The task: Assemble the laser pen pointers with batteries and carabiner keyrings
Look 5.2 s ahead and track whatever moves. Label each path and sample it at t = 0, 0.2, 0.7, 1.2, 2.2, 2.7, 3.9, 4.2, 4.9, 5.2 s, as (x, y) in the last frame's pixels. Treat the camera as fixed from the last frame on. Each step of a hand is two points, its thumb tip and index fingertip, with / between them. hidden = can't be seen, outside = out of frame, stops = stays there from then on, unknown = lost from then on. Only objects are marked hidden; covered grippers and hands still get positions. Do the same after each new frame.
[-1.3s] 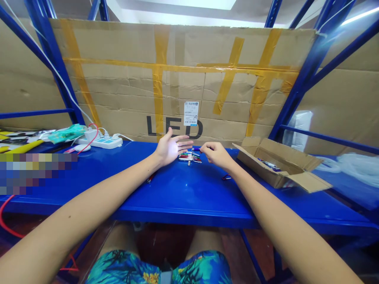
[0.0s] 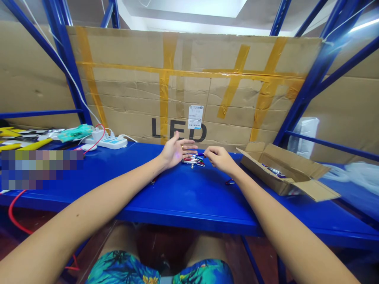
blue laser pen: (201, 155) (200, 155) (200, 154) (202, 153) (203, 152) (203, 152) (198, 153) (198, 151) (194, 147) (194, 151)
left hand: (178, 130)/(195, 142) (178, 130)/(195, 142) (178, 129)/(195, 141) (179, 130)/(196, 142) (176, 129)/(195, 139) (177, 129)/(197, 139) (198, 153)/(198, 150) (193, 151)/(193, 149) (188, 147)/(190, 147) (187, 150)/(191, 150)
right hand: (205, 152)/(206, 158) (205, 152)/(207, 158) (205, 152)/(206, 158) (206, 152)/(207, 158) (207, 150)/(211, 156) (207, 149)/(211, 156) (199, 153)/(201, 159) (204, 154)/(206, 152) (201, 149)/(201, 151) (202, 153)/(200, 153)

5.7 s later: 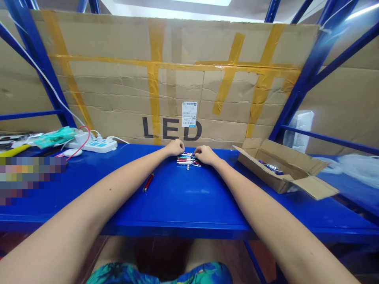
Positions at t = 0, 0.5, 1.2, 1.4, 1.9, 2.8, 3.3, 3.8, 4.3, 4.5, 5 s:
red laser pen: (148, 182) (148, 182) (148, 182) (148, 182) (164, 180) (207, 161) (205, 161) (202, 161) (198, 163) (198, 161) (196, 160)
left hand: (181, 152)/(184, 153) (184, 153)/(186, 154) (173, 151)/(173, 153) (162, 170)/(157, 168) (168, 180)/(168, 177) (186, 165)/(187, 168) (187, 166)/(186, 169) (186, 167)/(188, 172) (185, 169)/(190, 174) (185, 170)/(186, 173) (194, 157)/(195, 158)
right hand: (196, 155)/(194, 156) (197, 154)/(194, 157) (198, 152)/(196, 155) (192, 157)/(191, 160) (193, 160)/(196, 165) (211, 166)/(212, 169) (208, 167)/(209, 169) (205, 168)/(207, 168) (202, 171)/(200, 172) (198, 167)/(198, 168) (195, 166)/(191, 166)

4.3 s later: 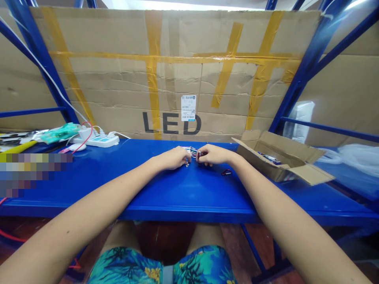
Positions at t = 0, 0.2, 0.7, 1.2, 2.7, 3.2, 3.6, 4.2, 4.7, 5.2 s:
small silver button batteries: (187, 165) (187, 165) (187, 165) (187, 165) (187, 165) (189, 166) (192, 150) hidden hidden hidden
left hand: (185, 161)/(190, 165) (185, 162)/(186, 164) (193, 148)/(194, 149) (194, 151)/(197, 152) (193, 150)/(196, 152) (186, 167)/(191, 170) (190, 152)/(192, 153) (185, 157)/(183, 158) (179, 167)/(176, 165) (179, 163)/(183, 166)
right hand: (201, 162)/(199, 163) (197, 159)/(197, 159) (194, 158)/(191, 157) (195, 157)/(192, 157) (194, 158)/(192, 158) (197, 156)/(192, 155) (197, 159)/(193, 159) (195, 156)/(192, 156) (195, 160)/(191, 159) (195, 161)/(193, 161)

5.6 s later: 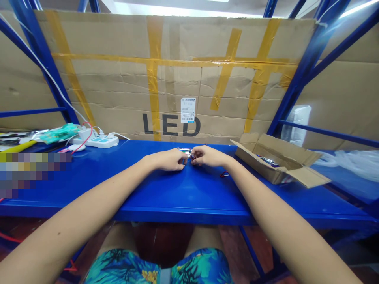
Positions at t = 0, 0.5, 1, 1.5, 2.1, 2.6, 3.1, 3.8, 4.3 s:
red laser pen: (192, 156) (192, 154) (198, 147) (194, 148) (194, 147) (198, 147) (197, 148) (194, 150) (196, 152)
small silver end cap: (183, 162) (188, 151) (190, 147) (190, 147) (190, 147) (191, 147) hidden hidden hidden
left hand: (181, 167)/(183, 168) (187, 152)/(188, 153) (190, 146)/(189, 148) (191, 148)/(190, 151) (190, 147)/(189, 149) (191, 147)/(191, 149) (190, 148)/(190, 150) (190, 150)/(191, 152) (192, 150)/(194, 153)
right hand: (194, 163)/(193, 160) (195, 160)/(191, 158) (193, 150)/(194, 146) (193, 148)/(192, 151) (192, 148)/(195, 151) (192, 151)/(195, 148) (191, 151)/(193, 150) (191, 148)/(196, 153) (192, 147)/(200, 153)

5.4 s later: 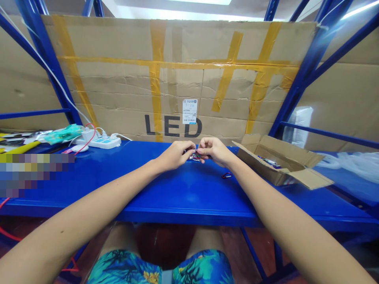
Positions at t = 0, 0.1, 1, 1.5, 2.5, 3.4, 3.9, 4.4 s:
red laser pen: (198, 152) (198, 152) (204, 156) (203, 155) (181, 144) (192, 155) (193, 154) (190, 153)
carabiner keyring: (227, 175) (227, 175) (227, 175) (227, 175) (227, 176) (202, 160) (202, 158) (198, 155)
left hand: (194, 151)/(195, 153) (194, 151)/(195, 154) (199, 156)/(202, 158) (197, 153)/(197, 154) (184, 135)/(188, 133) (197, 158)/(200, 157) (195, 154)/(195, 155) (193, 156)/(194, 153)
right hand: (195, 151)/(205, 147) (196, 151)/(206, 147) (201, 155)/(204, 153) (197, 150)/(201, 154) (215, 177)/(226, 174) (199, 163)/(198, 161) (198, 155)/(197, 157) (199, 154)/(199, 159)

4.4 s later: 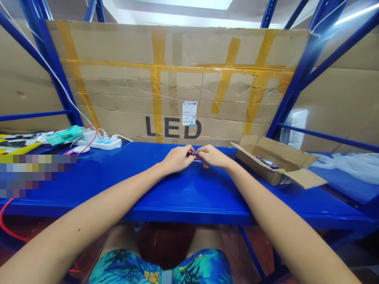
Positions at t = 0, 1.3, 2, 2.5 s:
left hand: (193, 157)/(194, 154) (187, 152)/(188, 149) (183, 134)/(192, 139) (171, 127)/(189, 138)

